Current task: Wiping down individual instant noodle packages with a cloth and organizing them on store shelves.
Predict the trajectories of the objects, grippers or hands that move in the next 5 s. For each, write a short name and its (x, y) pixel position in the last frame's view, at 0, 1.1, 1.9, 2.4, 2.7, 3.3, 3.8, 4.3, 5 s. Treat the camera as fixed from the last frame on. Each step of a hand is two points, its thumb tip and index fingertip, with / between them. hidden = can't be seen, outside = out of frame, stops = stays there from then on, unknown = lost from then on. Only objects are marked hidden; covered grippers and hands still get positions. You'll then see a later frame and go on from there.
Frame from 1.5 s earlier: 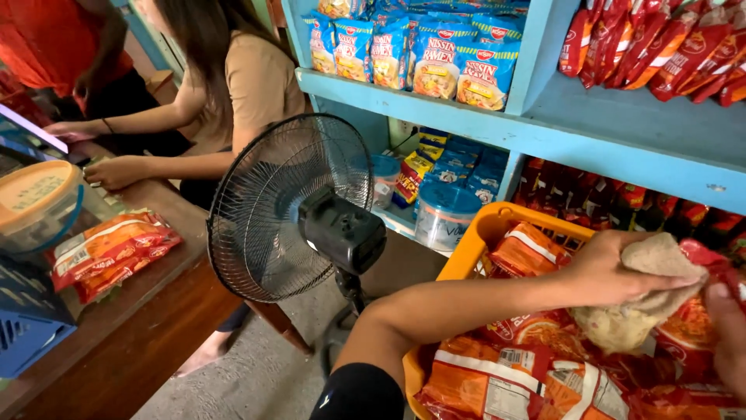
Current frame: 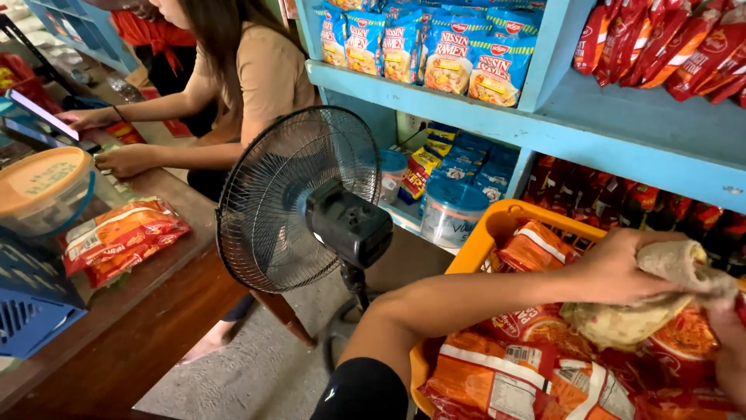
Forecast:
beige cloth with yellow trim: (647, 294) (638, 276) (685, 354) (690, 312) (696, 314) (689, 326) (691, 356) (699, 348) (725, 329)
red and orange pancit canton noodle packet: (694, 321) (685, 310) (717, 307) (739, 305) outside outside outside outside outside
left hand: (688, 295)/(691, 252) (684, 243)/(674, 242) outside (714, 371)/outside (727, 378)/outside (709, 368)/outside (699, 365)/outside (700, 358)/outside (721, 352)/outside
right hand: (710, 306)/(681, 297) (687, 301)/(667, 290) unknown

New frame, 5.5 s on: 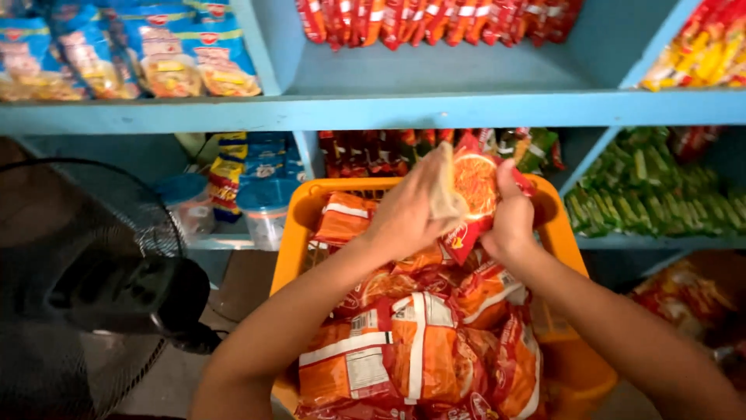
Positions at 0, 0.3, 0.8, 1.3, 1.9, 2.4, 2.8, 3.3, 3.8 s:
beige cloth with yellow trim: (441, 198) (420, 207) (419, 189) (442, 207) (394, 206) (436, 223) (409, 216) (392, 222) (446, 220)
red and orange pancit canton noodle packet: (474, 192) (477, 195) (463, 163) (471, 169) (419, 212) (466, 194) (449, 206) (438, 204) (447, 181)
left hand: (464, 217)/(449, 156) (438, 191)/(442, 180) (420, 192)/(421, 160) (444, 230)/(457, 174) (384, 173)/(406, 162) (464, 226)/(433, 161) (445, 223)/(424, 162) (397, 171)/(408, 186) (474, 256)/(460, 179)
right hand: (509, 162)/(475, 162) (521, 158)/(481, 157) (539, 151)/(484, 153) (498, 169)/(465, 170) (421, 271)/(424, 212) (488, 203)/(449, 204) (456, 230)/(445, 222) (475, 244)/(469, 242) (494, 177)/(469, 184)

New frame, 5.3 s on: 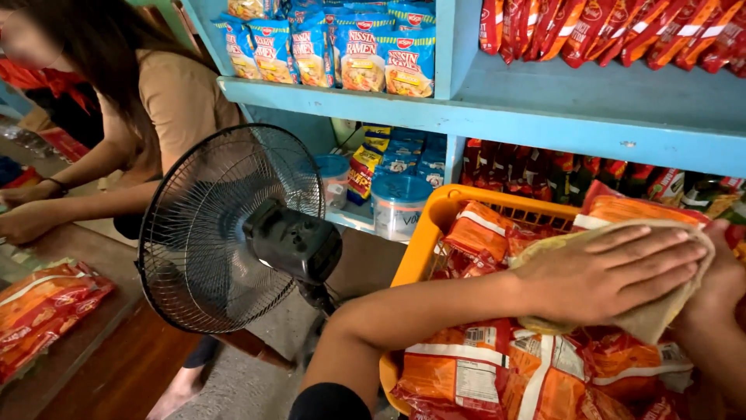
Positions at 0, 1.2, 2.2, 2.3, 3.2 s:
beige cloth with yellow trim: (629, 280) (600, 268) (604, 261) (600, 261) (572, 273)
red and orange pancit canton noodle packet: (641, 239) (641, 240) (640, 249) (639, 249) (629, 248)
left hand: (644, 313)/(684, 262) (619, 267)/(675, 244) (595, 289)/(668, 231) (599, 288)/(661, 220) (631, 295)/(647, 293)
right hand: (726, 242)/(686, 253) (714, 225)/(669, 223) (701, 225)/(659, 229) (700, 226)/(660, 231) (698, 227)/(656, 223)

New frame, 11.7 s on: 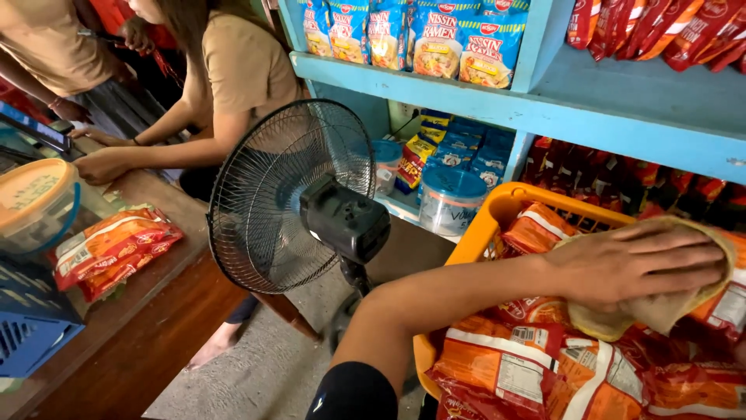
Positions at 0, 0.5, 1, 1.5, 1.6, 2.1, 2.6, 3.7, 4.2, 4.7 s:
beige cloth with yellow trim: (647, 286) (645, 291) (605, 281) (599, 286) (600, 287) (598, 285) (596, 284) stops
red and orange pancit canton noodle packet: hidden (698, 291) (665, 291) (657, 294) (656, 295) (659, 295) (656, 294) stops
left hand: (663, 286)/(721, 277) (649, 332)/(707, 262) (637, 275)/(651, 233) (635, 279)/(643, 239) (633, 278)/(642, 237) (632, 278)/(640, 235) (615, 269)/(635, 232) stops

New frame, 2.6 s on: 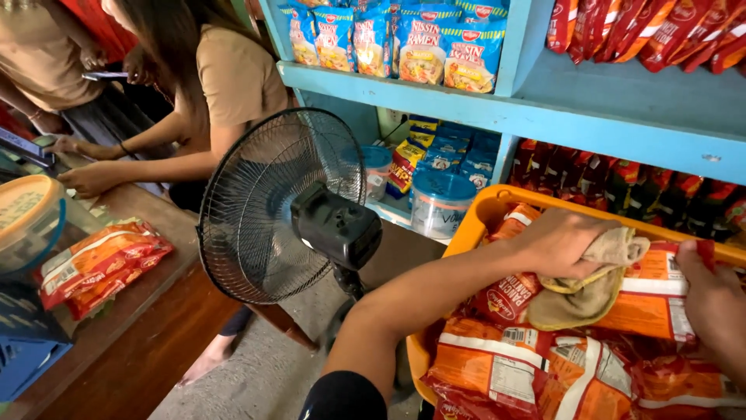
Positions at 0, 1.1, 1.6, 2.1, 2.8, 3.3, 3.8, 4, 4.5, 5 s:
beige cloth with yellow trim: (589, 280) (585, 280) (583, 279) (584, 278) (581, 278) (595, 268) (650, 299) (647, 298) (630, 291) (607, 285)
red and orange pancit canton noodle packet: (648, 289) (645, 291) (643, 289) (644, 289) (642, 289) (656, 289) (679, 299) (680, 298) (670, 293) (662, 292)
left hand: (607, 265)/(624, 228) (609, 269)/(623, 229) (610, 266)/(621, 224) (610, 266)/(622, 226) (608, 267)/(621, 224) (630, 256)/(614, 218) (659, 336)/(699, 261) (660, 335)/(694, 256) (657, 320)/(667, 243) (649, 289)/(635, 225)
right hand: (689, 256)/(671, 273) (684, 249)/(670, 275) (684, 251)/(666, 274) (686, 253)/(676, 274) (681, 245)/(665, 271) (694, 244)/(662, 265) (728, 259)/(712, 263) (705, 261)/(693, 262) (697, 251)/(666, 267) (695, 247)/(669, 265)

